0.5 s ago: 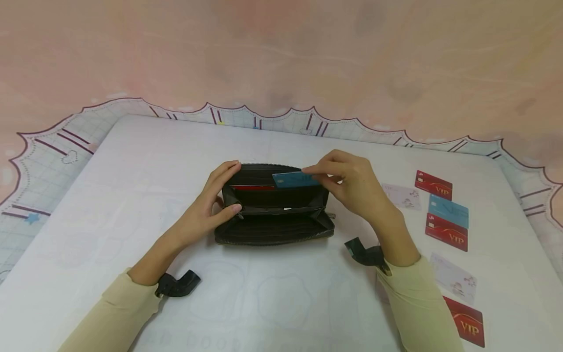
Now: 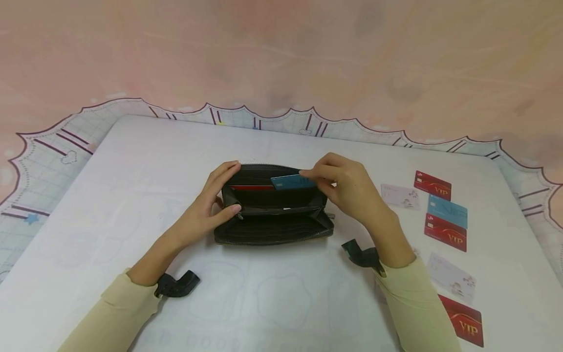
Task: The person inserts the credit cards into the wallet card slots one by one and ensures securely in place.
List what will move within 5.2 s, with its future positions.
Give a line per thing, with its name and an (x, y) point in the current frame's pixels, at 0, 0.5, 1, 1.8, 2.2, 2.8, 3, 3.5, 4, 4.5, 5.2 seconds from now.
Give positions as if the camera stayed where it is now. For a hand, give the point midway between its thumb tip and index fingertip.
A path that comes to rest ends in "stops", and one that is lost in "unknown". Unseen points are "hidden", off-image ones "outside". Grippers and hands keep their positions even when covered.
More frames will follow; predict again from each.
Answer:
right hand: (303, 178) (303, 179) (303, 182) (305, 184) (305, 183) (306, 188) (306, 188) (307, 186) (339, 174) (393, 170) (406, 183)

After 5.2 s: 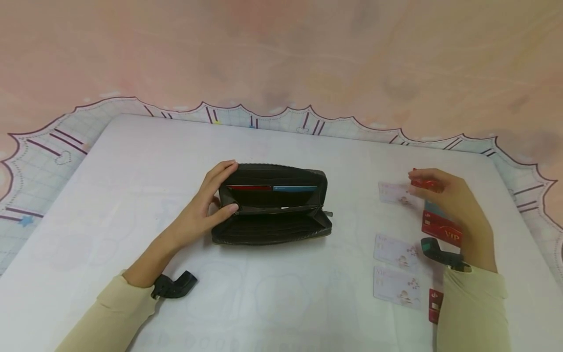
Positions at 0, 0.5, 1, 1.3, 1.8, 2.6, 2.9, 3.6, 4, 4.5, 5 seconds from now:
white floral card: (398, 194) (398, 194) (399, 194) (398, 194) (399, 193) (402, 190) (400, 180) (378, 156) (352, 152) (317, 149) (280, 161)
right hand: (403, 181) (401, 189) (396, 195) (395, 195) (397, 192) (409, 184) (410, 173) (388, 153) (366, 150) (333, 145) (297, 157)

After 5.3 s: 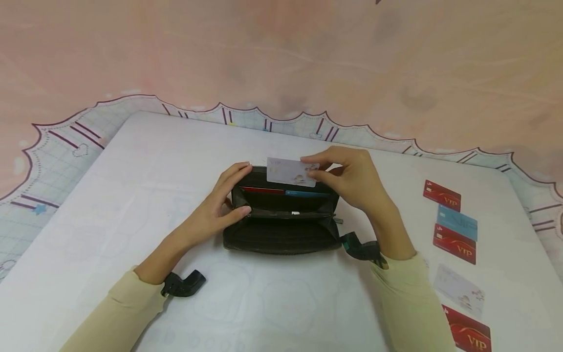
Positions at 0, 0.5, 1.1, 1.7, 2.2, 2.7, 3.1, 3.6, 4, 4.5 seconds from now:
white floral card: (293, 172) (286, 178) (272, 179) (264, 180) (259, 180) (260, 181) stops
right hand: (301, 168) (292, 175) (276, 176) (270, 176) (264, 176) (268, 177) (270, 181) (270, 184) (270, 186) (271, 189)

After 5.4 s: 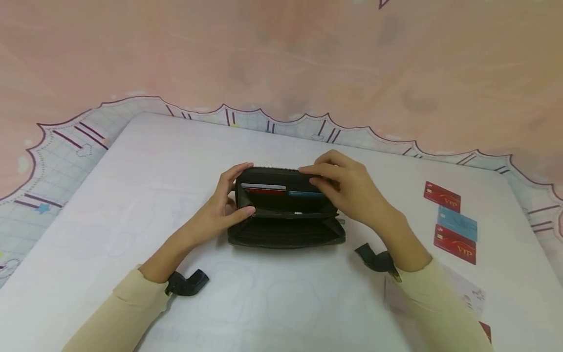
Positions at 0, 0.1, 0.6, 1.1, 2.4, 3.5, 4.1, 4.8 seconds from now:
white floral card: (422, 260) (422, 260) (422, 260) (422, 260) (413, 259) (422, 259) (421, 222) (384, 196)
right hand: (301, 179) (316, 180) (389, 207) (414, 243) (405, 263) (412, 256) (412, 220) (377, 194)

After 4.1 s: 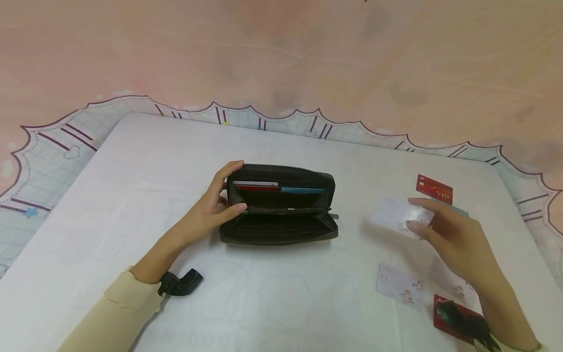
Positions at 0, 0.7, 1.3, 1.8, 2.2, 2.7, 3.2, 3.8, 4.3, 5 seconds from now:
white floral card: (403, 217) (365, 191) (333, 175) (313, 175) (304, 177) (298, 178) stops
right hand: (403, 215) (368, 189) (338, 173) (318, 171) (310, 173) (303, 173) (304, 174) (307, 174) stops

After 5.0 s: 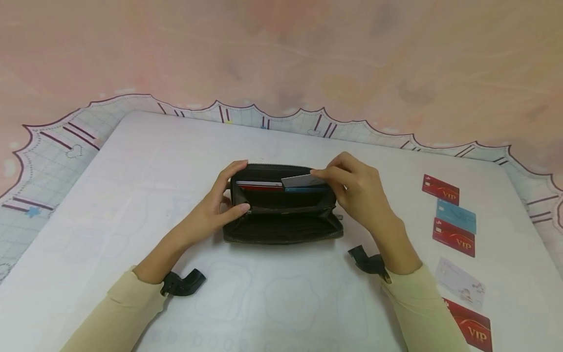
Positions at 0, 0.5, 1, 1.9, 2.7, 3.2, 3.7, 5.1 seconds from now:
right hand: (314, 174) (317, 176) (315, 179) (323, 186) (329, 187) (368, 212) (406, 257) (409, 291)

